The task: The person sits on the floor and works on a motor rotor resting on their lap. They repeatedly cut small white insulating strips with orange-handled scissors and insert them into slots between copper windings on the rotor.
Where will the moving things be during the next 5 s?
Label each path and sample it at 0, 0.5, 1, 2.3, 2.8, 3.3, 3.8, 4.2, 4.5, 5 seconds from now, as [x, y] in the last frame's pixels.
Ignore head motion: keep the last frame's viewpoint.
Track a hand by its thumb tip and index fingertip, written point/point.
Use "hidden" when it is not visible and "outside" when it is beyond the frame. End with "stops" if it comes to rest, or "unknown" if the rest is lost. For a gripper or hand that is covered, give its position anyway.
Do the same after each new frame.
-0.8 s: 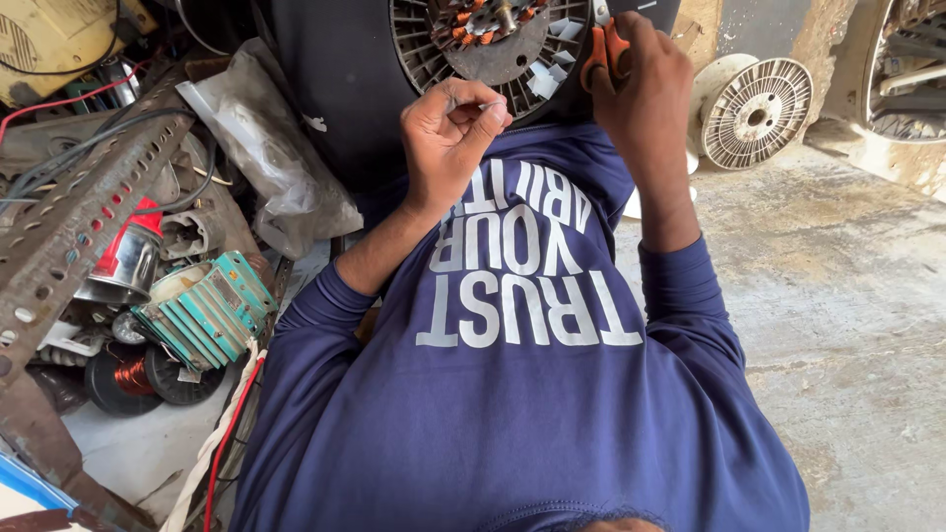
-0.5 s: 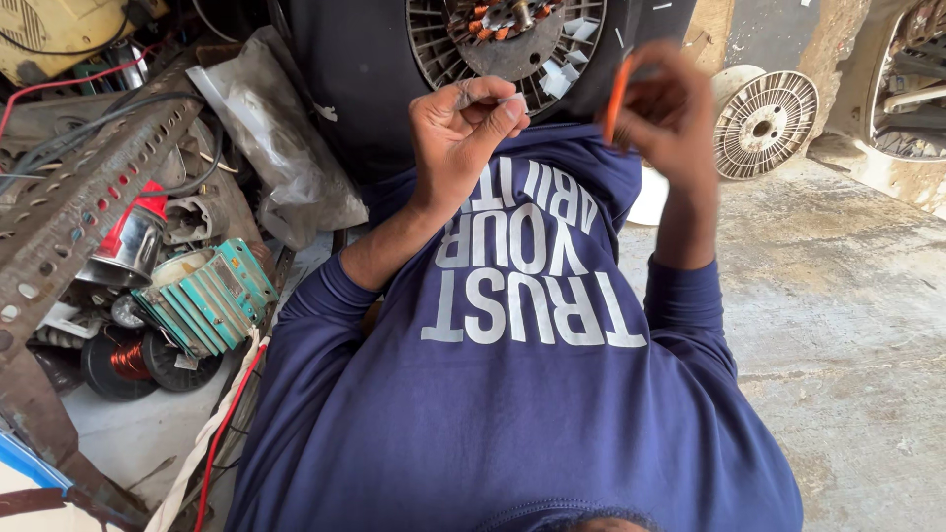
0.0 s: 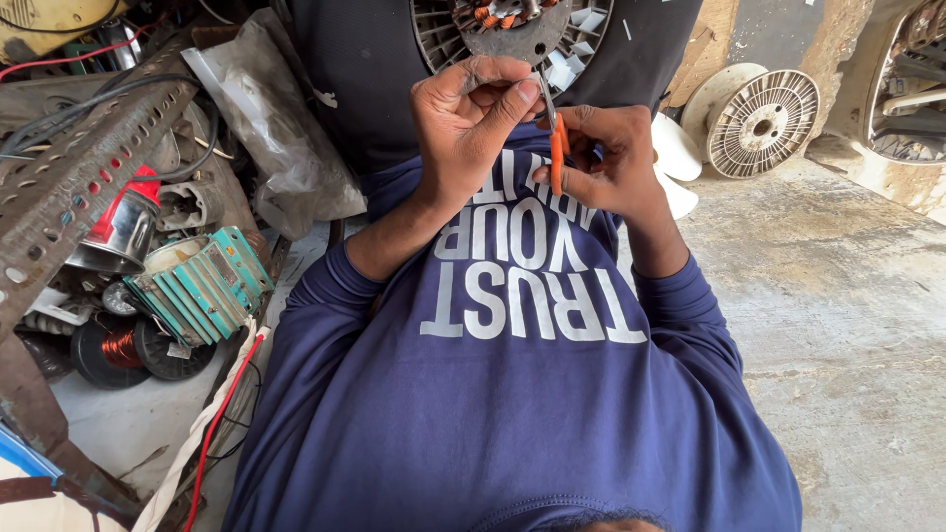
orange-handled scissors: [556, 130] [557, 133] [558, 131] [564, 133] [554, 132] [559, 134] [625, 61] [625, 31] [616, 39] [621, 44]
small white insulating strip: [534, 77] [534, 74] [536, 73] [541, 74] [538, 72] [538, 73] [535, 66] [537, 83] [547, 86] [573, 112]
left hand: [527, 86]/[529, 73] [529, 85]/[529, 73] [529, 84]/[531, 72] [531, 81]/[527, 77] [534, 80]/[533, 75] [535, 77]/[534, 76] [528, 68]/[529, 64] [528, 85]/[526, 82] [537, 88]/[533, 79] [562, 107]/[544, 79]
right hand: [531, 176]/[542, 127] [534, 180]/[543, 131] [537, 175]/[543, 128] [539, 172]/[559, 139] [531, 168]/[547, 133] [536, 167]/[552, 138] [597, 82]/[624, 56] [628, 62]/[639, 69] [605, 84]/[624, 77] [597, 108]/[586, 104]

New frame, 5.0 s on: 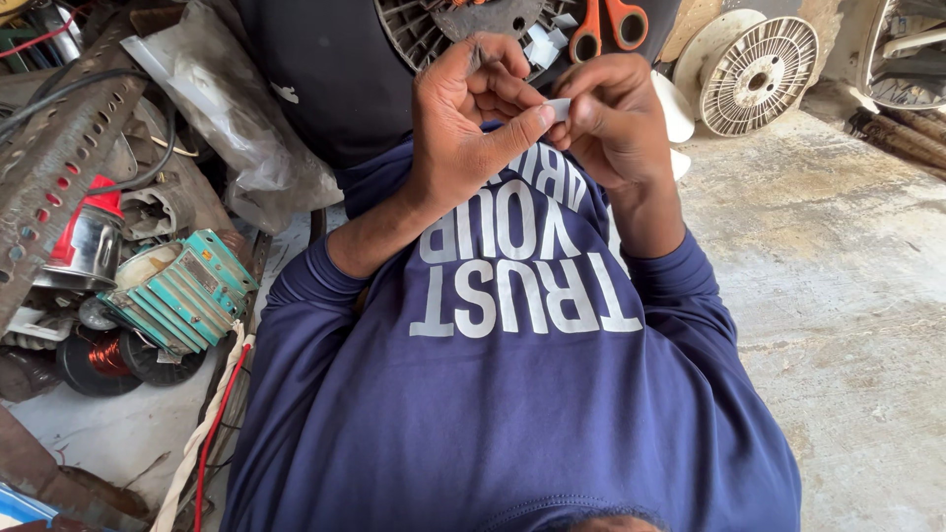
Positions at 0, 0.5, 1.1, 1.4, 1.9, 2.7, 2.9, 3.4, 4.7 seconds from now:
small white insulating strip: [557, 109] [560, 125] [567, 114] [562, 111] [561, 112] [560, 66] [549, 33] [511, 16] [489, 9]
left hand: [546, 106]/[524, 76] [556, 127]/[532, 103] [564, 114]/[549, 99] [558, 112]/[550, 108] [552, 105]/[550, 108] [482, 23]/outside [489, 5]/outside [463, 20]/outside [485, 2]/outside
right hand: [584, 103]/[571, 98] [570, 129]/[568, 119] [560, 113]/[571, 103] [563, 108]/[608, 71] [570, 113]/[570, 100] [561, 62]/[571, 53] [557, 25]/[567, 31] [512, 11]/[521, 15] [504, 5]/outside

